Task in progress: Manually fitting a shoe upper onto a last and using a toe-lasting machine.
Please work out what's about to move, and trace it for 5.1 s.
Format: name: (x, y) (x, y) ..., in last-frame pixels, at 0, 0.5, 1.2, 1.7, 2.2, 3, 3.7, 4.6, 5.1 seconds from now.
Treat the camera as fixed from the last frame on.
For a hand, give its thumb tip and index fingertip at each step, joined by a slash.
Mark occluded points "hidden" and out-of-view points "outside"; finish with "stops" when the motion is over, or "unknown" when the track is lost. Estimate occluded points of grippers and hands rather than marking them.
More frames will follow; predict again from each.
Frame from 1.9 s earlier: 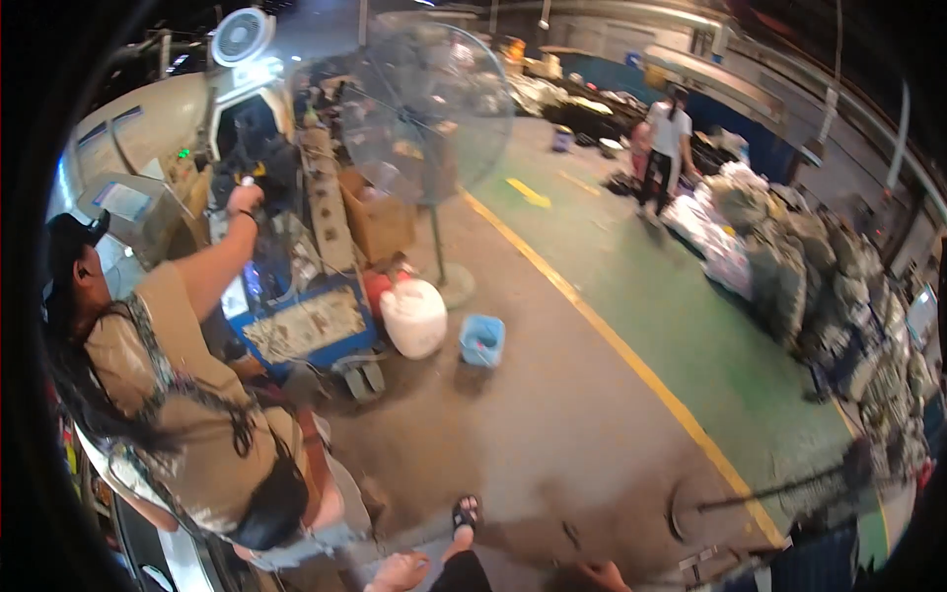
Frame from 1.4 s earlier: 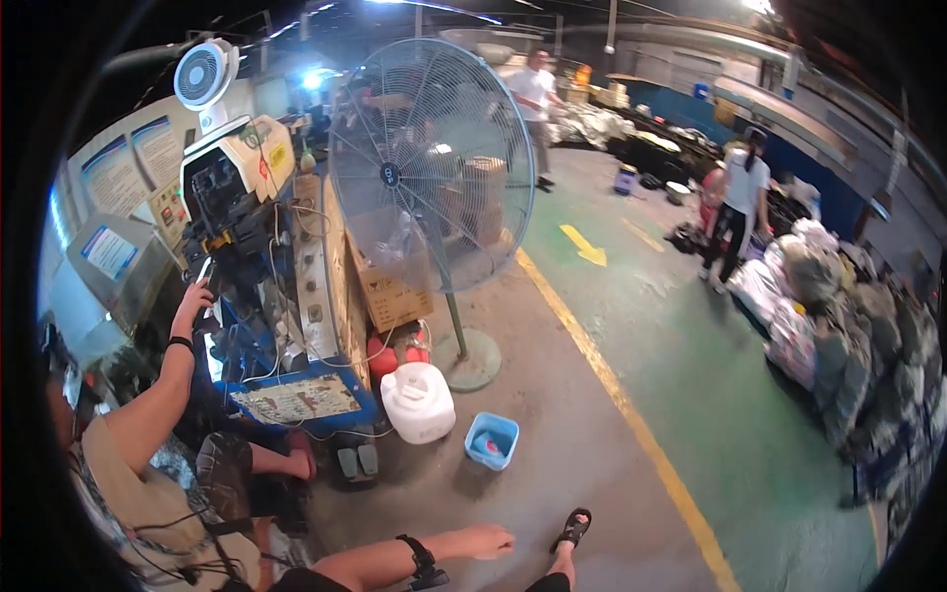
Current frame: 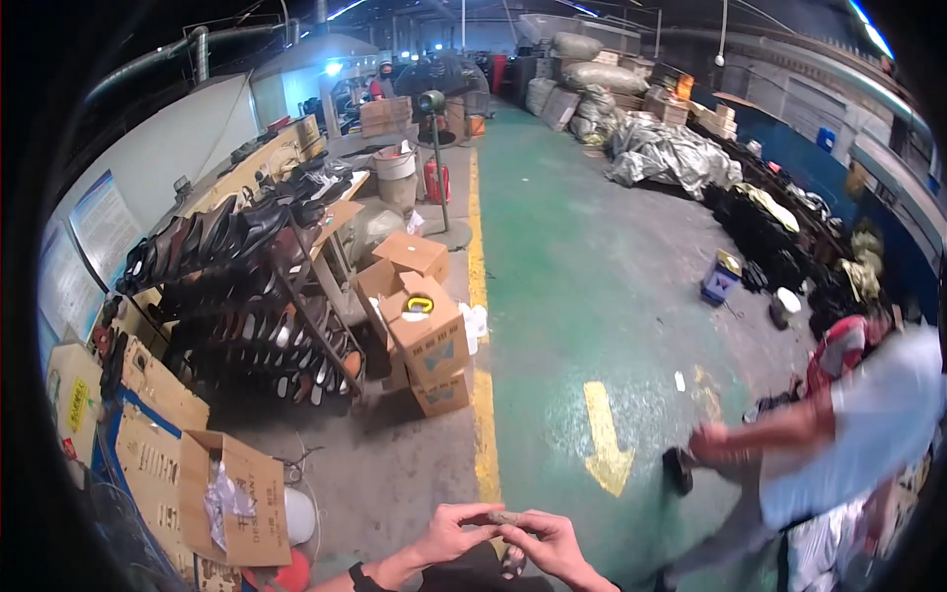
beige finger tape: (502, 517) (591, 260) (578, 141) (578, 123) (559, 112) (557, 101) (551, 92) (532, 88) (526, 82)
left hand: (497, 531)/(504, 515) (590, 264)/(595, 256) (581, 145)/(579, 142) (578, 123)/(578, 121) (559, 113)/(558, 111) (557, 100)/(557, 101) (550, 93)/(550, 93) (533, 88)/(532, 88) (526, 82)/(526, 82)
right hand: (503, 533)/(497, 521) (594, 266)/(589, 262) (588, 143)/(578, 140) (580, 125)/(576, 124) (562, 114)/(558, 113) (556, 104)/(557, 101) (550, 95)/(551, 92) (535, 91)/(532, 88) (527, 83)/(526, 81)

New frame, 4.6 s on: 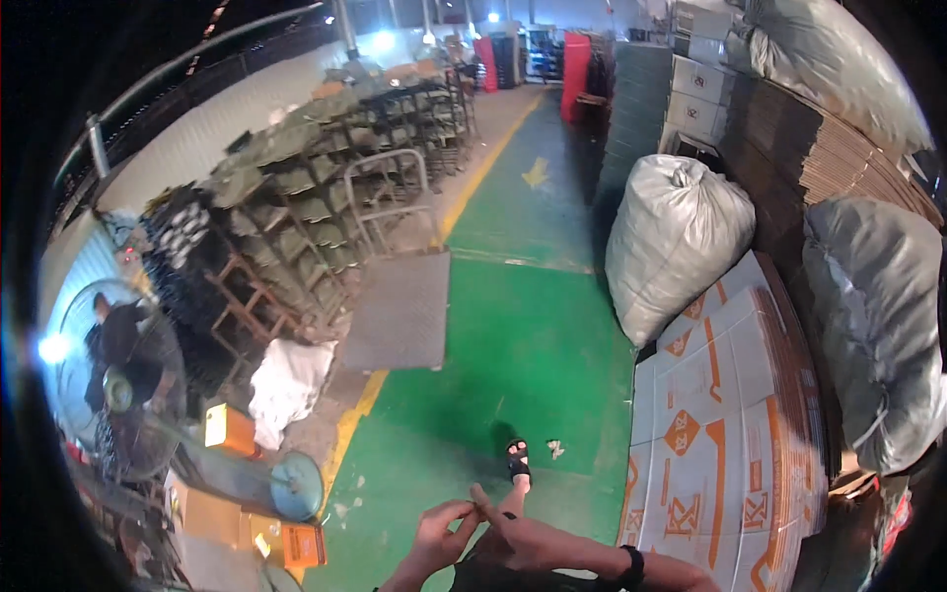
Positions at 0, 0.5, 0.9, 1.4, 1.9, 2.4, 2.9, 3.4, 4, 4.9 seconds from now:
beige finger tape: (479, 496) (535, 223) (512, 139) (538, 105) (532, 89) (526, 82) (507, 76) (491, 73) (466, 68) (430, 71)
left hand: (478, 515)/(479, 510) (532, 230)/(531, 230) (514, 142)/(513, 143) (537, 105)/(538, 107) (532, 89)/(531, 90) (526, 81)/(525, 82) (508, 77)/(508, 77) (492, 71)/(491, 73) (466, 69)/(465, 70) (437, 74)/(436, 75)
right hand: (493, 553)/(480, 490) (528, 257)/(536, 215) (518, 153)/(513, 135) (536, 115)/(536, 106) (533, 93)/(531, 88) (529, 88)/(525, 83) (511, 76)/(507, 75) (496, 72)/(491, 74) (469, 69)/(465, 65) (432, 70)/(431, 71)

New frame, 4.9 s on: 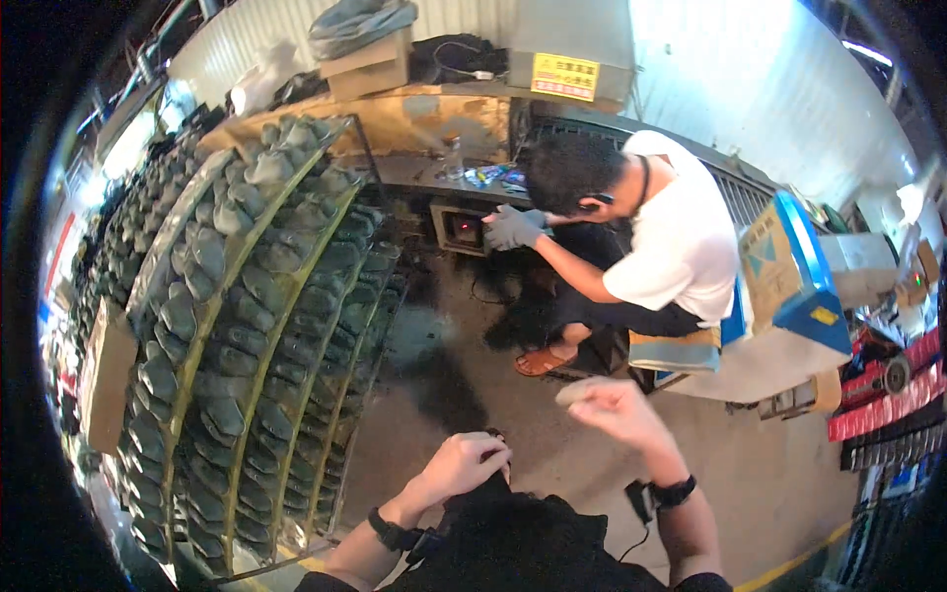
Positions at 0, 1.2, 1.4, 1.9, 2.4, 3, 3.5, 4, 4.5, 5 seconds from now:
beige finger tape: (571, 394) (482, 251) (479, 212) (482, 215) (486, 263) (493, 258) (484, 257) (479, 260) (499, 274) (508, 289)
left hand: (508, 460)/(508, 453) (467, 239)/(465, 239) (474, 224)/(472, 222) (469, 222)/(473, 224) (471, 265)/(473, 267) (479, 255)/(480, 255) (474, 253)/(473, 257) (460, 261)/(463, 262) (485, 271)/(488, 275) (496, 285)/(493, 284)
right hand: (576, 412)/(566, 403) (491, 263)/(493, 269) (473, 229)/(478, 218) (445, 243)/(488, 216) (441, 286)/(493, 265) (452, 275)/(500, 262) (450, 268)/(494, 254) (439, 276)/(485, 262) (459, 280)/(493, 278) (470, 296)/(496, 294)

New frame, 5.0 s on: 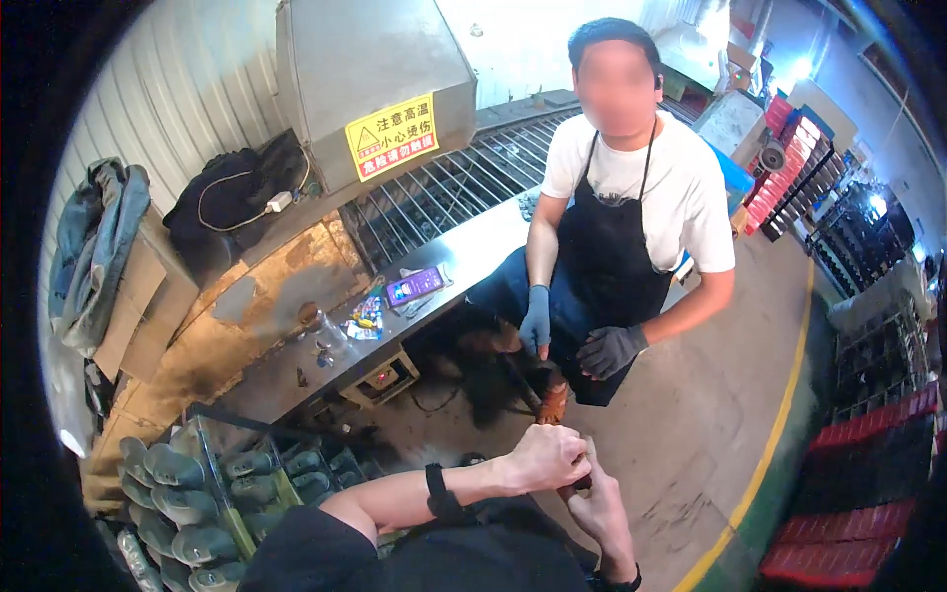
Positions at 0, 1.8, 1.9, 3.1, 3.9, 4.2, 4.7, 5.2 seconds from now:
beige finger tape: (589, 447) (646, 498) (646, 495) (652, 492) (709, 476) (706, 476) (696, 493) (693, 515)
left hand: (588, 460)/(573, 458) (637, 511)/(636, 503) (638, 509)/(636, 501) (646, 502)/(639, 498) (690, 494)/(702, 484) (687, 494)/(694, 485) (687, 510)/(684, 504) (687, 527)/(680, 520)
right hand: (563, 485)/(575, 458) (602, 531)/(647, 489) (602, 529)/(648, 487) (600, 518)/(646, 489) (652, 538)/(696, 474) (640, 531)/(694, 473) (642, 535)/(687, 498) (639, 542)/(686, 507)

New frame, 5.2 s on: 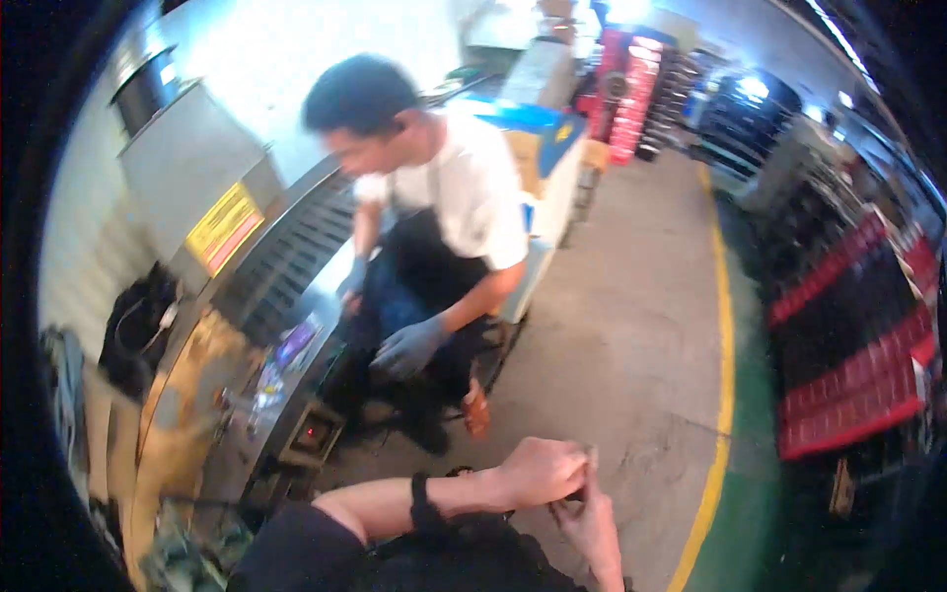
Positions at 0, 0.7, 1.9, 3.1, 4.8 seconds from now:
beige finger tape: (592, 459) (529, 446) (378, 456) outside outside
left hand: (584, 473)/(575, 469) (528, 464)/(517, 466) (389, 471)/(385, 466) outside outside
right hand: (547, 503)/(584, 452) (511, 499)/(525, 447) (421, 476)/(373, 452) outside outside

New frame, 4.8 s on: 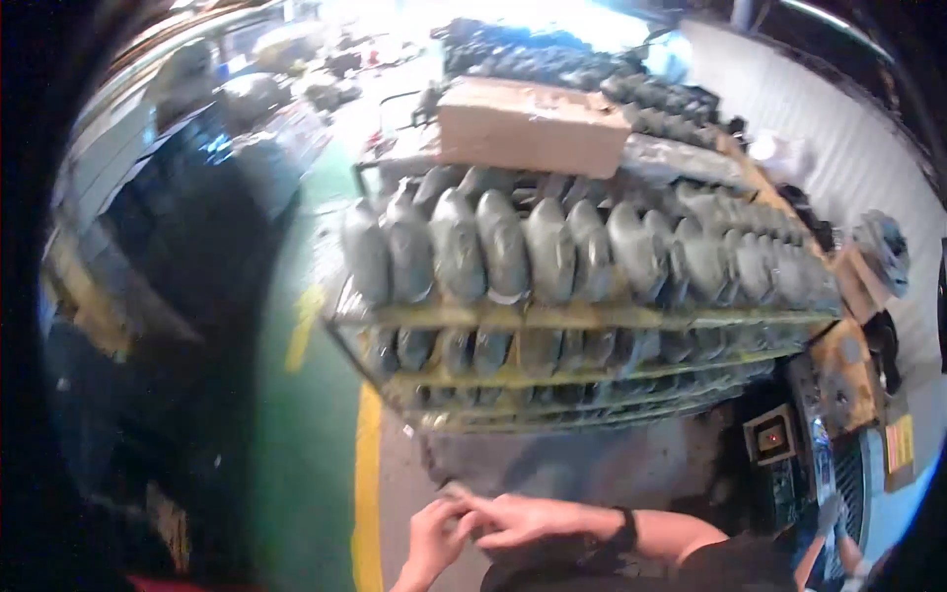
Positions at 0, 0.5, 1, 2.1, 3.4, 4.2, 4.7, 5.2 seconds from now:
beige finger tape: (456, 491) (350, 404) (284, 331) (289, 183) (347, 75) (375, 66) (398, 47) (409, 42)
left hand: (480, 517)/(471, 505) (287, 400)/(286, 392) (273, 330)/(276, 327) (284, 185)/(284, 185) (344, 76)/(345, 75) (374, 66)/(374, 67) (395, 50)/(396, 49) (406, 44)/(406, 44)
right hand: (486, 544)/(452, 487) (299, 433)/(288, 385) (272, 366)/(290, 320) (279, 198)/(295, 185) (342, 84)/(346, 74) (374, 69)/(375, 65) (402, 45)/(398, 45) (411, 41)/(409, 41)

